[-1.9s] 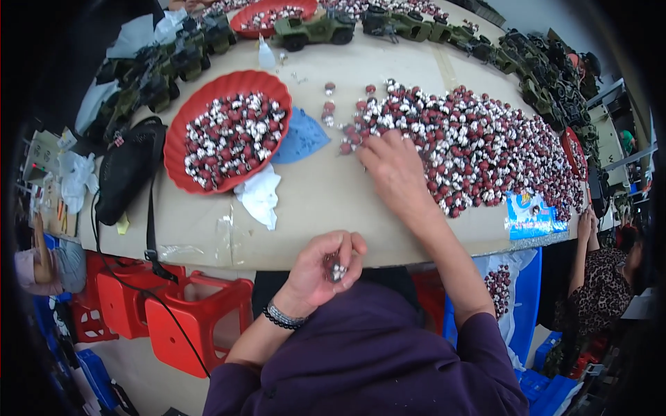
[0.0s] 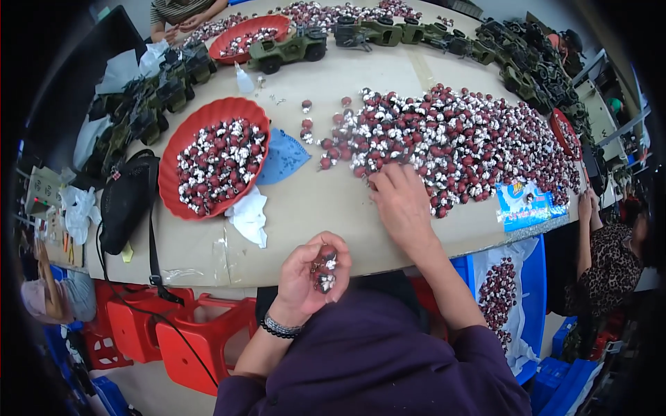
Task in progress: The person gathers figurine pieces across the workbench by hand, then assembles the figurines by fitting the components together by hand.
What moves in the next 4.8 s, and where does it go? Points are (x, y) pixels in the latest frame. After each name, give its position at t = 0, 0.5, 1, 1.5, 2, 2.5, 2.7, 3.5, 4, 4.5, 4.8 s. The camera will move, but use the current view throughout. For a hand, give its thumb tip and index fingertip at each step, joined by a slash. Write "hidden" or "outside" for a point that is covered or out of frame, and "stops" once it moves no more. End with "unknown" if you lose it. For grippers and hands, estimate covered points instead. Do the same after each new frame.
handful of red and white figurines: (325, 269) (322, 265) (332, 273) (337, 266) (332, 265) (322, 256) (323, 266) (335, 272) stops
red and white figurine: hidden (361, 200) (351, 246) (344, 241) (337, 236) hidden hidden hidden hidden hidden hidden
red and white figurine: hidden hidden (387, 187) (387, 187) (387, 187) (378, 201) (374, 206) (348, 239) (354, 238) (344, 241) (342, 243)
left hand: (312, 243)/(339, 250) (314, 245)/(328, 240) (329, 235)/(349, 237) (327, 225)/(356, 238) (328, 228)/(349, 236) (295, 222)/(321, 231) (297, 232)/(323, 245) (335, 238)/(349, 224) (342, 241)/(355, 225) (329, 242)/(346, 232) (327, 245)/(340, 238)
right hand: (377, 193)/(375, 180) (365, 208)/(367, 195) (345, 253)/(347, 234) (348, 246)/(345, 226) (352, 242)/(345, 215) (385, 199)/(387, 191) (371, 215)/(372, 205) (356, 245)/(362, 242) (367, 234)/(371, 230) (368, 232)/(362, 246) (364, 234)/(359, 247)

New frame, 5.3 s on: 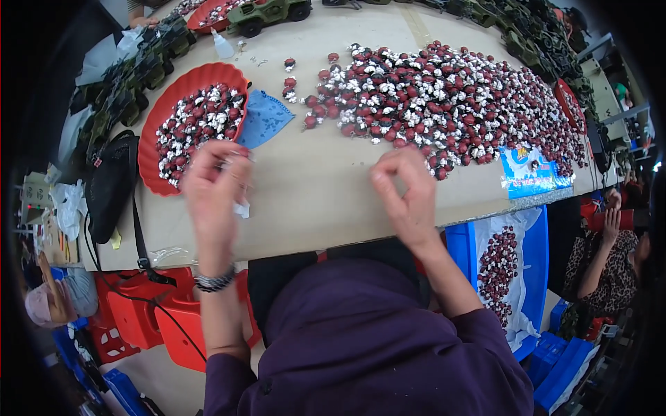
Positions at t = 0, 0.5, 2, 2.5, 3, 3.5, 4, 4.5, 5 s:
red and white figurine: hidden hidden hidden hidden hidden (307, 195) (319, 189) (325, 200) (281, 205)
left hand: (245, 157)/(240, 151) (217, 132)/(205, 117) (328, 60)/(305, 50) (339, 126)/(337, 116) (321, 174)/(297, 127) (269, 153)/(262, 125) (298, 201)/(302, 185) (312, 202)/(319, 203) (266, 194)/(288, 189)
right hand: (379, 172)/(381, 170) (393, 151)/(406, 115) (360, 176)/(359, 128) (359, 176)/(362, 130) (342, 201)/(332, 165) (331, 197)/(311, 182) (315, 208)/(314, 183) (326, 207)/(320, 187) (359, 186)/(356, 169)

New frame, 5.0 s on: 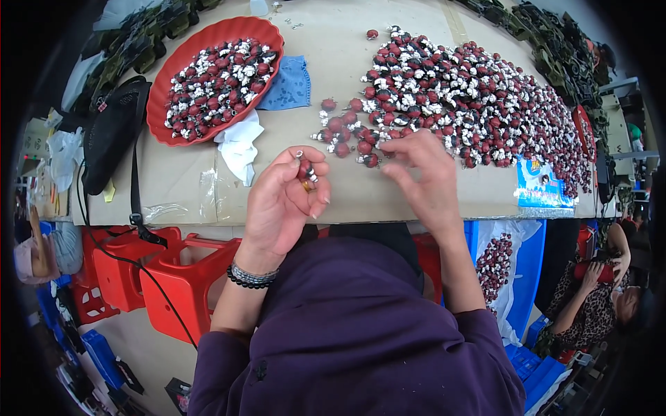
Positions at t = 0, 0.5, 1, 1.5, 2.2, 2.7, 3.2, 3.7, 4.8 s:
red and white figurine: (369, 160) (371, 166) (364, 185) hidden hidden hidden hidden hidden hidden
red and white figurine: hidden hidden hidden hidden hidden (381, 159) (364, 182) (363, 187) hidden
handful of red and white figurines: hidden hidden hidden hidden hidden (323, 201) (338, 213) (340, 219) (317, 224)
left hand: (293, 155)/(317, 155) (336, 163)/(347, 167) (371, 193)/(365, 170) (369, 181)/(377, 164) (367, 177)/(373, 168) (328, 168)/(348, 180) (353, 180)/(368, 175) (355, 192)/(369, 181) (321, 184)/(329, 212)
right hand: (388, 165)/(389, 147) (380, 170)/(384, 154) (376, 186)/(373, 173) (406, 171)/(400, 159) (391, 149)/(390, 128) (383, 167)/(379, 134) (371, 184)/(376, 146) (374, 182)/(369, 149) (381, 147)/(388, 135)

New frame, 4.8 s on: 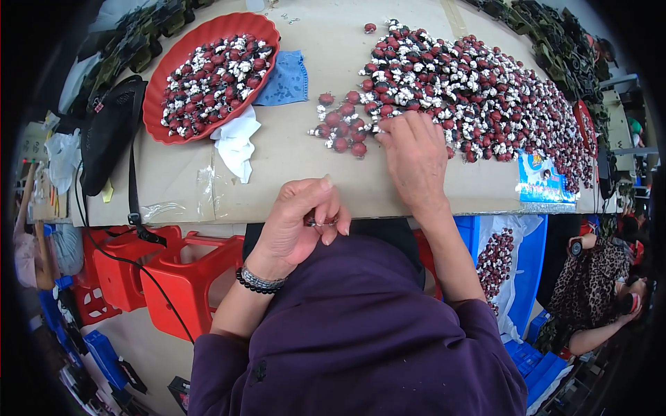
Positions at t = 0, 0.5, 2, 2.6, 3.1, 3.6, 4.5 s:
handful of red and white figurines: (315, 220) (351, 200) (327, 195) (320, 201) (336, 217) (341, 210) (307, 184)
red and white figurine: hidden hidden hidden (366, 148) (359, 184) (353, 178) hidden
left hand: (319, 180)/(327, 208) (360, 165)/(375, 154) (321, 172)/(342, 156) (311, 170)/(331, 169) (341, 177)/(359, 185) (335, 166)/(358, 183) (299, 142)/(336, 152)
right hand: (381, 142)/(387, 129) (374, 174)/(384, 169) (375, 162)/(381, 148) (366, 162)/(373, 144) (368, 185)/(351, 171) (358, 174)/(352, 167) (389, 112)/(394, 137)

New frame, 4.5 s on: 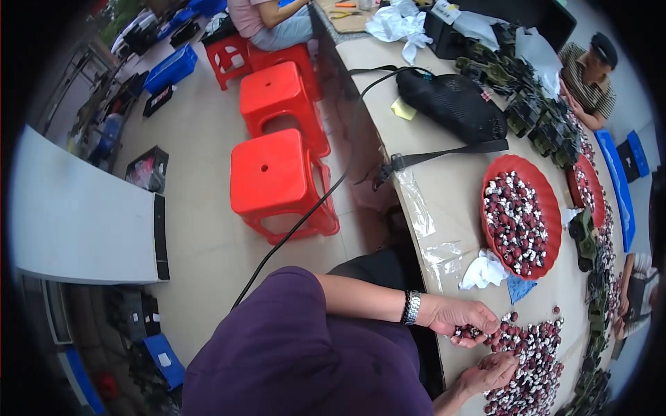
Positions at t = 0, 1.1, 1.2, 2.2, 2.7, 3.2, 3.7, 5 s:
handful of red and white figurines: (467, 333) (472, 336) (472, 336) (465, 356) (460, 361) (456, 363) (533, 224) hidden
red and white figurine: hidden (492, 341) (492, 341) (490, 363) (481, 365) (477, 361) hidden hidden
left hand: (500, 326)/(490, 343) (474, 339)/(477, 337) (475, 338)/(477, 338) (487, 356)/(476, 359) (484, 359)/(476, 365) (480, 348)/(471, 365) (541, 238)/(537, 222) (488, 333)/(484, 338)
right hand: (514, 358)/(496, 365) (500, 354)/(498, 359) (501, 351)/(499, 356) (491, 366)/(495, 353) (477, 372)/(487, 355) (479, 365)/(484, 355) (488, 350)/(502, 350) (502, 358)/(510, 355)

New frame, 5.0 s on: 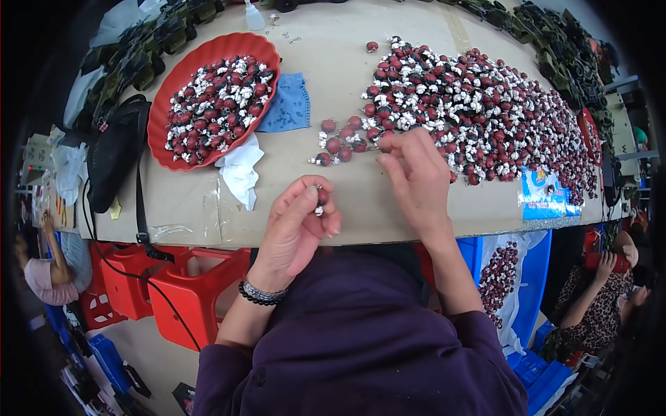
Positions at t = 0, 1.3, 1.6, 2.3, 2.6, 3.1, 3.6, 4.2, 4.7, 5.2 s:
red and white figurine: (344, 155) (348, 211) (338, 223) hidden hidden hidden hidden hidden hidden hidden
red and white figurine: hidden (343, 154) (346, 166) (355, 197) (342, 209) hidden hidden hidden hidden hidden
red and white figurine: (322, 159) (322, 159) (322, 159) (322, 159) (322, 159) (330, 165) (344, 207) (338, 225) hidden hidden
red and white figurine: hidden hidden hidden (324, 145) (324, 145) (324, 145) (324, 145) (323, 144) (336, 172) (347, 200)
handful of red and white figurines: hidden hidden hidden hidden (326, 237) (306, 238) (326, 239) (328, 251) (311, 231) (330, 239)
left hand: (311, 190)/(329, 187) (345, 212)/(349, 204) (332, 213)/(347, 216) (341, 194)/(352, 187) (333, 206)/(348, 213) (299, 205)/(325, 218) (332, 203)/(350, 198) (335, 222)/(350, 227) (315, 193)/(331, 198) (333, 201)/(351, 209)
right hand: (388, 152)/(386, 141) (366, 206)/(354, 185) (355, 164)/(344, 145) (358, 198)/(356, 181) (366, 194)/(344, 175) (343, 173)/(328, 159) (355, 210)/(344, 165) (339, 152)/(325, 132) (347, 179)/(333, 159) (350, 193)/(326, 185)

